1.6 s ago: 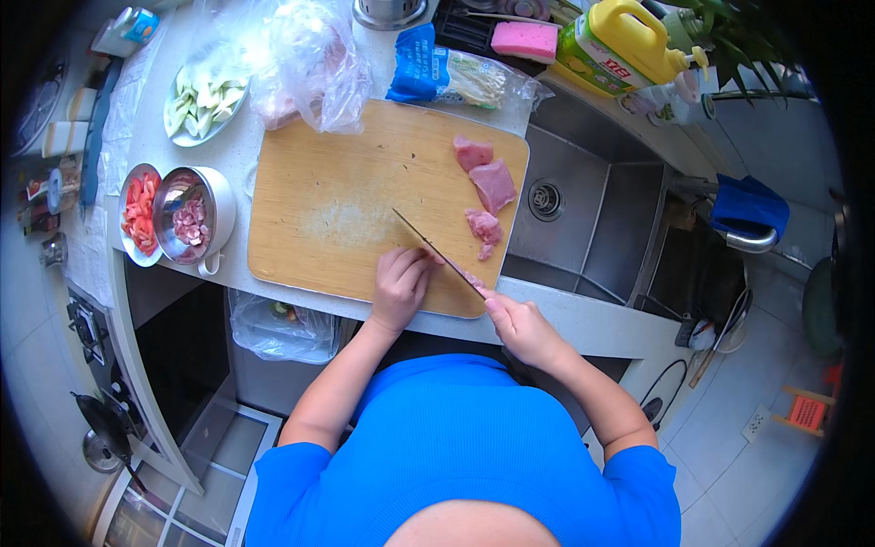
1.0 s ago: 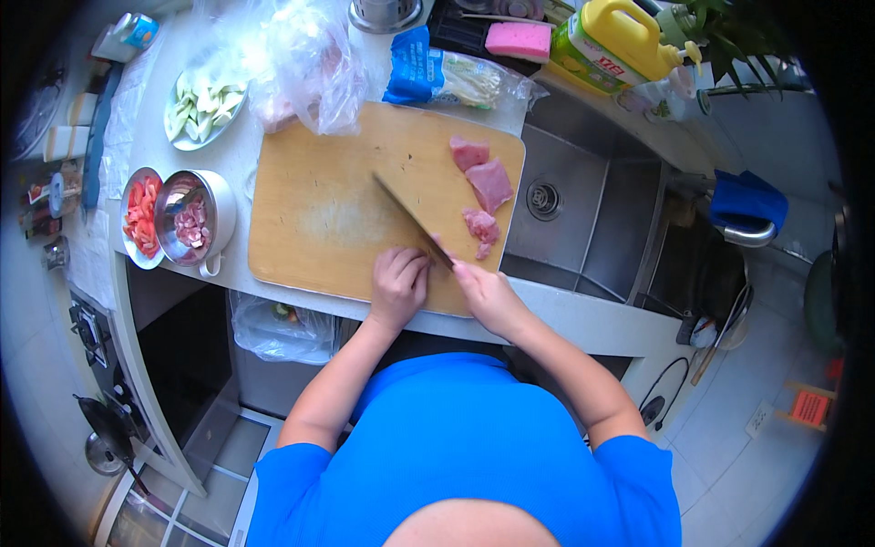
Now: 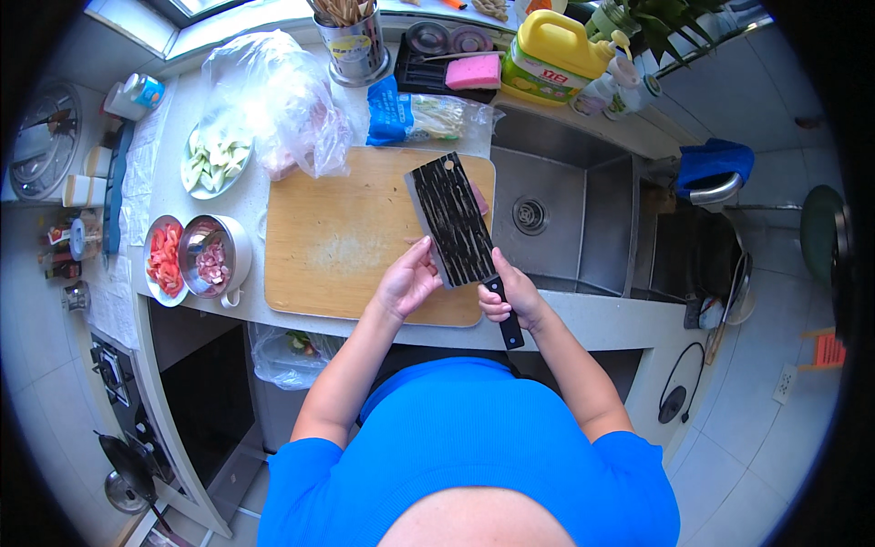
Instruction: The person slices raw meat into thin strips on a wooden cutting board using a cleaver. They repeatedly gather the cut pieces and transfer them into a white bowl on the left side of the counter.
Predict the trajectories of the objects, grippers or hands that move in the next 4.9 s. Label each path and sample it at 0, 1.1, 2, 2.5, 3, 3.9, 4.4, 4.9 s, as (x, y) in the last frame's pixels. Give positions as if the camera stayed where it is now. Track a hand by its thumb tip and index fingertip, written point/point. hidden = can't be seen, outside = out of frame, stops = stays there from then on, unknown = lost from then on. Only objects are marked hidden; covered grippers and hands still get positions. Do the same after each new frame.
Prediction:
black-bladed cleaver: (457, 232) (510, 281) (550, 260) (556, 257) (547, 263) (442, 247) (448, 253) (395, 225)
large chunk of raw meat: (477, 200) (477, 200) (477, 200) (477, 200) (452, 214) (406, 241) (413, 240) (402, 248)
handful of sliced raw meat: hidden (456, 270) (212, 267) hidden hidden hidden hidden hidden
left hand: (421, 238)/(438, 234) (458, 272)/(457, 247) (251, 245)/(244, 240) (356, 227)/(357, 219) (469, 242)/(474, 224) (427, 265)/(437, 250) (428, 266)/(431, 232) (426, 272)/(429, 248)
right hand: (495, 246)/(502, 295) (523, 332)/(522, 335) (554, 310)/(558, 323) (553, 309)/(561, 318) (547, 311)/(546, 311) (488, 300)/(482, 271) (488, 297)/(492, 264) (442, 253)/(442, 236)

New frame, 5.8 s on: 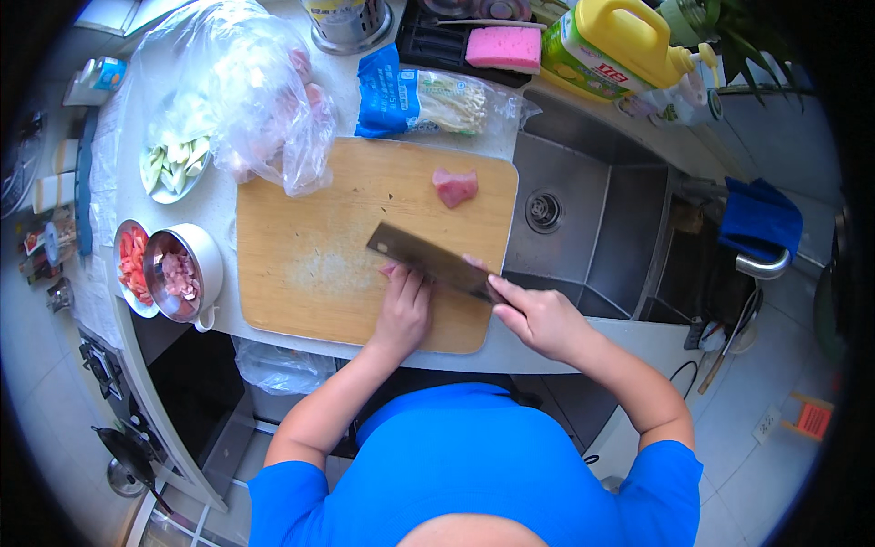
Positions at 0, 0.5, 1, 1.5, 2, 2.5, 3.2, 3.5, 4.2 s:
black-bladed cleaver: (439, 264) (403, 245) (417, 271) (438, 287) (386, 263) (447, 259) (463, 231) (438, 270) (438, 282)
large chunk of raw meat: (398, 271) (407, 267) (421, 254) (420, 259) (424, 264) (429, 269) (425, 271) (418, 278) hidden
left hand: (424, 294)/(431, 266) (425, 292)/(432, 271) (421, 295)/(427, 269) (421, 295)/(432, 272) (422, 292)/(428, 268) (417, 295)/(432, 274) (404, 289)/(421, 263) (410, 291)/(421, 263) (418, 287)/(431, 260)
right hand: (493, 315)/(495, 279) (450, 291)/(453, 260) (466, 310)/(468, 275) (493, 330)/(494, 296) (437, 296)/(439, 268) (496, 311)/(492, 286) (498, 281)/(491, 269) (482, 327)/(485, 294) (477, 342)/(488, 308)

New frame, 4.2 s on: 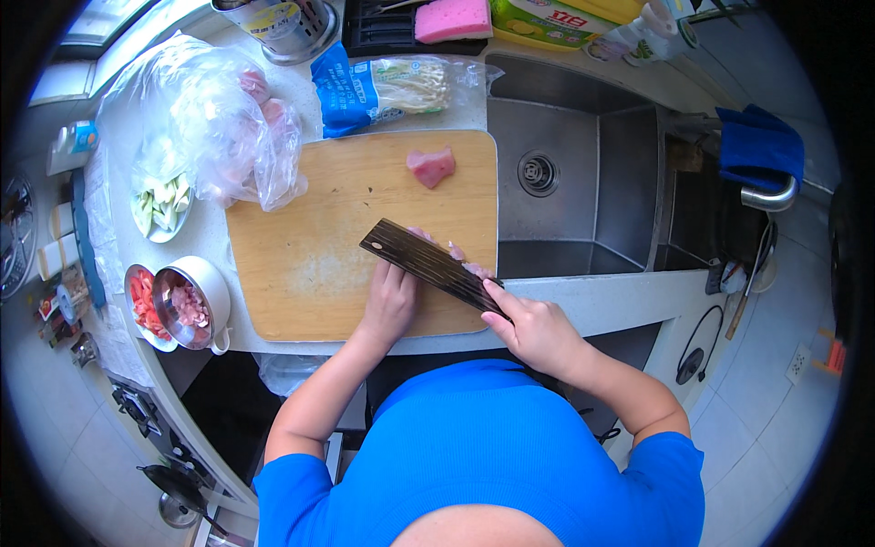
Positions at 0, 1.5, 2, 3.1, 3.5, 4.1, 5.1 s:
black-bladed cleaver: (433, 265) (422, 264) (385, 237) (431, 269) (418, 242) (467, 223) (443, 260)
left hand: (418, 274)/(424, 244) (414, 279)/(420, 251) (431, 285)/(435, 257) (420, 288)/(425, 260) (434, 291)/(436, 259) (396, 242)/(407, 223) (407, 277)/(415, 249)
right hand: (483, 319)/(489, 283) (464, 306)/(471, 271) (442, 286)/(441, 254) (471, 310)/(475, 274) (465, 285)/(460, 256) (514, 279)/(493, 270) (490, 323)/(494, 276)

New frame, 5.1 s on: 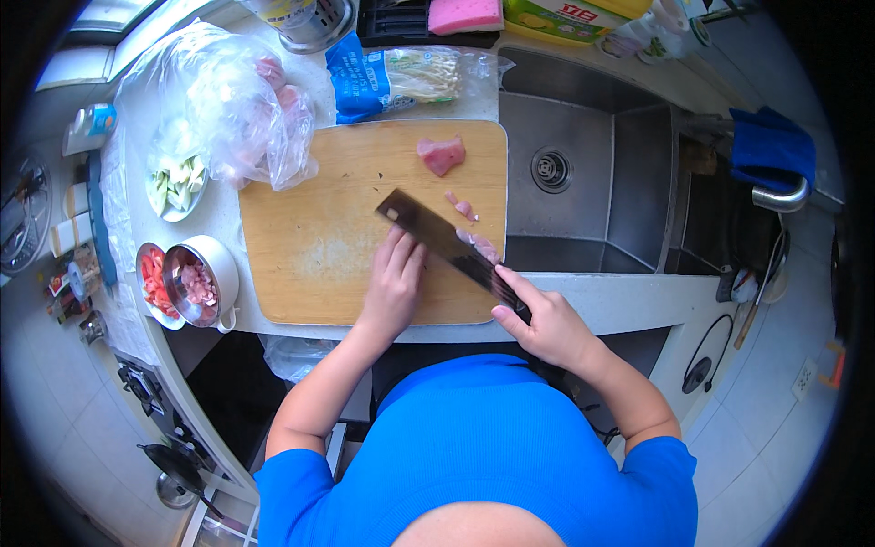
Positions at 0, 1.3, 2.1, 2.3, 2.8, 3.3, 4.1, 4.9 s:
black-bladed cleaver: (450, 248) (366, 228) (397, 236) (422, 249) (434, 221) (438, 264) (436, 264) (420, 260)
right hand: (493, 313)/(501, 266) (424, 264)/(423, 233) (453, 284)/(457, 253) (467, 290)/(470, 259) (481, 274)/(477, 253) (488, 313)/(493, 274) (489, 303)/(490, 269) (473, 292)/(475, 261)

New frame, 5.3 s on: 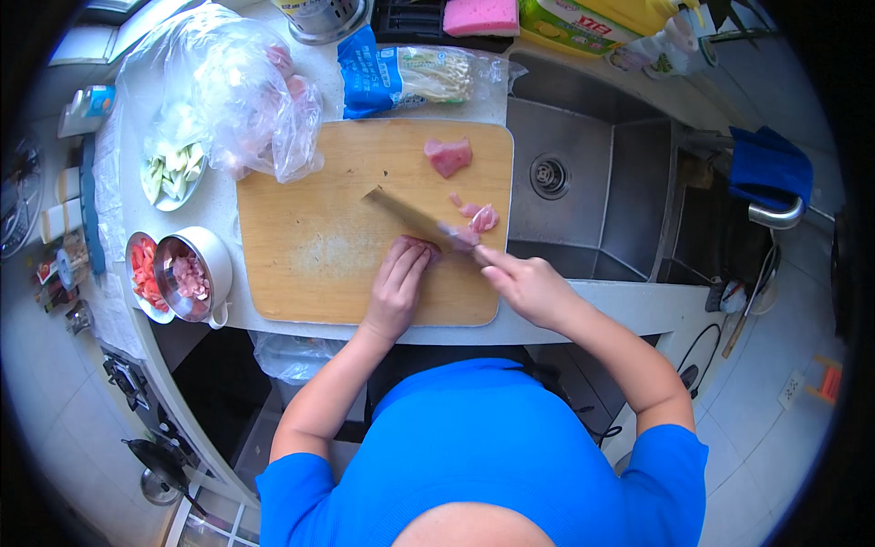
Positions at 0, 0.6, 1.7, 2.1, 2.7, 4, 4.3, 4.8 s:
black-bladed cleaver: (427, 226) (390, 238) (429, 254) (426, 263) (439, 239) (422, 272) (361, 250) (434, 280)
right hand: (485, 273)/(480, 252) (440, 291)/(443, 260) (479, 310)/(479, 280) (469, 315)/(470, 287) (489, 298)/(482, 272) (473, 323)/(478, 288) (418, 293)/(422, 257) (482, 323)/(483, 290)

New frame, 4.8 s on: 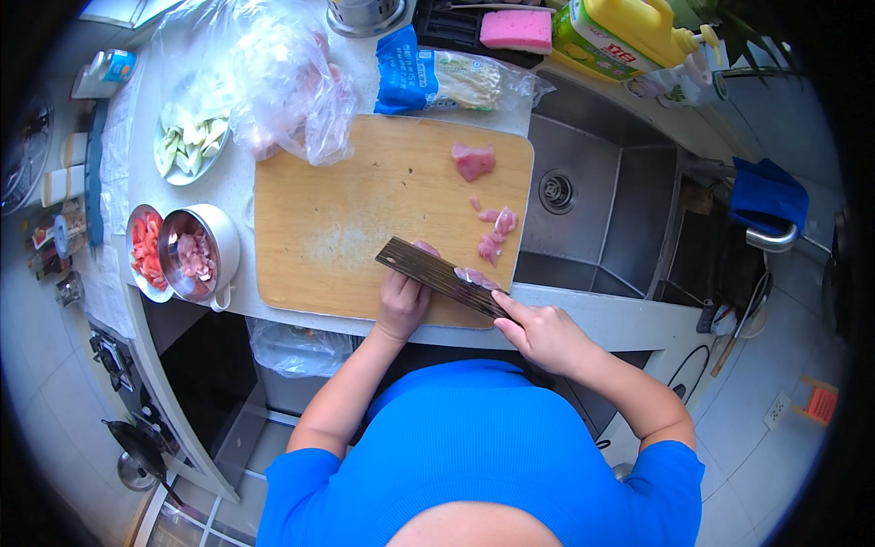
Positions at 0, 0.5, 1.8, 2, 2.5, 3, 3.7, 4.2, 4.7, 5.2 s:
black-bladed cleaver: (446, 279) (429, 248) (459, 224) (489, 206) (454, 235) (443, 250) (448, 276) (474, 252) (467, 259) (460, 271)
large chunk of raw meat: (424, 250) (431, 267) (428, 262) (422, 264) (416, 259) (425, 263) (423, 272) (440, 250) (439, 249) (443, 241)
left hand: (426, 274)/(426, 258) (426, 271)/(430, 263) (427, 270)/(431, 257) (421, 267)/(423, 259) (407, 255)/(397, 245) (421, 277)/(419, 265) (438, 279)/(422, 256) (441, 267)/(441, 256) (432, 274)/(443, 252) (429, 265)/(444, 245)
right hand: (491, 324)/(493, 292) (481, 298)/(477, 271) (504, 278)/(490, 263) (524, 270)/(500, 257) (492, 280)/(482, 291) (487, 304)/(478, 284) (492, 333)/(489, 308) (508, 307)/(498, 290) (511, 319)/(508, 292) (507, 326)/(510, 296)

